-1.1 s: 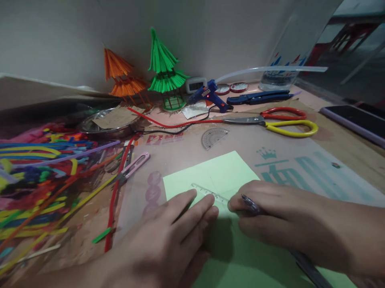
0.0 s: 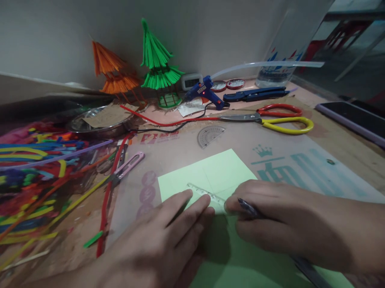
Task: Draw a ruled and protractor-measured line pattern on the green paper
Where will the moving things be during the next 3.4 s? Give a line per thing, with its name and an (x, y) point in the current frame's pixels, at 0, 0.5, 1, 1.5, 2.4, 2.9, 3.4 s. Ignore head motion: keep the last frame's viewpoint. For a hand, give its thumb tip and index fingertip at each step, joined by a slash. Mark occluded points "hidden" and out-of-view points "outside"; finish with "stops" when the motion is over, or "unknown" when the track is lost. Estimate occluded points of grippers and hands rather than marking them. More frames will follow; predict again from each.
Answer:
purple pen: (283, 248) (282, 247) (280, 246) (267, 225) stops
left hand: (203, 247)/(209, 215) (202, 243)/(209, 213) (207, 242)/(211, 212) (206, 242)/(200, 224) (197, 258)/(199, 232) (203, 252)/(201, 230) (205, 247)/(201, 226)
right hand: (232, 230)/(252, 232) (230, 229)/(249, 231) (233, 228)/(252, 231) (240, 229)/(247, 239) (236, 233)/(230, 237) (238, 229)/(230, 232) (241, 224)/(238, 234)

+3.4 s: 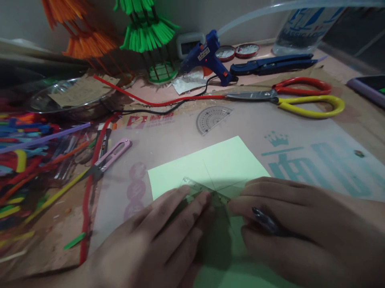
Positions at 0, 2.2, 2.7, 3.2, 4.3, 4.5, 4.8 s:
purple pen: (277, 230) (283, 252) (285, 253) (348, 272) hidden (344, 167) (223, 139)
left hand: (203, 250)/(199, 223) (193, 253)/(217, 234) unknown
right hand: (246, 226)/(241, 236) (251, 227)/(253, 245) (245, 234)/(246, 243) (264, 267)/(289, 265) unknown

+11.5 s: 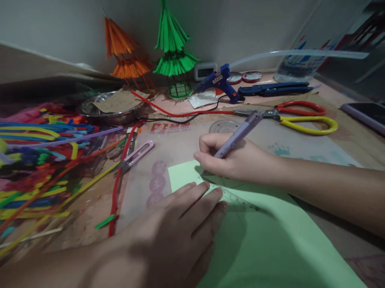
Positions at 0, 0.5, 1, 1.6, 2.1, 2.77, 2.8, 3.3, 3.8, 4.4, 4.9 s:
purple pen: (235, 140) (234, 141) (264, 126) (281, 157) (260, 150) (263, 151) (264, 151) (267, 148) (349, 206) (296, 170) (310, 179)
right hand: (197, 158)/(215, 164) (196, 158)/(215, 163) (204, 155)/(222, 162) (221, 171)/(237, 177) (206, 170)/(224, 175) (209, 171)/(229, 177) (210, 171)/(231, 178) (219, 171)/(249, 176) (252, 212)/(249, 200) (230, 183)/(245, 186) (235, 185)/(255, 194)

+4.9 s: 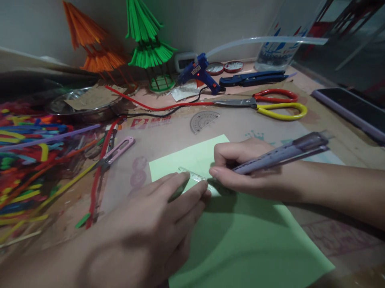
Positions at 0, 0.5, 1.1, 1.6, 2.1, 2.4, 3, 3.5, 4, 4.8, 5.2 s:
purple pen: (271, 160) (303, 167) (295, 165) (272, 150) (283, 157) (283, 157) (281, 155) (268, 145) (267, 145) (265, 142) (263, 141)
left hand: (198, 229)/(204, 208) (199, 222)/(197, 220) (193, 219)/(205, 225) (192, 220)/(223, 199) (191, 216)/(218, 208) (188, 217)/(216, 208) (187, 220)/(218, 209) (187, 215)/(218, 202) (188, 217)/(218, 204) (190, 219)/(217, 206) (189, 221)/(216, 205)
right hand: (208, 172)/(227, 179) (218, 173)/(238, 185) (212, 182)/(227, 181) (218, 169)/(243, 178) (215, 177)/(235, 180) (214, 177)/(234, 180) (219, 172)/(246, 180) (213, 166)/(229, 172) (214, 170)/(243, 176) (218, 172)/(249, 177) (219, 172)/(250, 177)

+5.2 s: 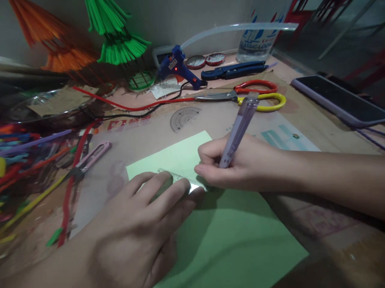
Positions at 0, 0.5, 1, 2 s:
left hand: (170, 224)/(198, 204) (170, 223)/(200, 205) (168, 224)/(204, 197) (168, 224)/(204, 197)

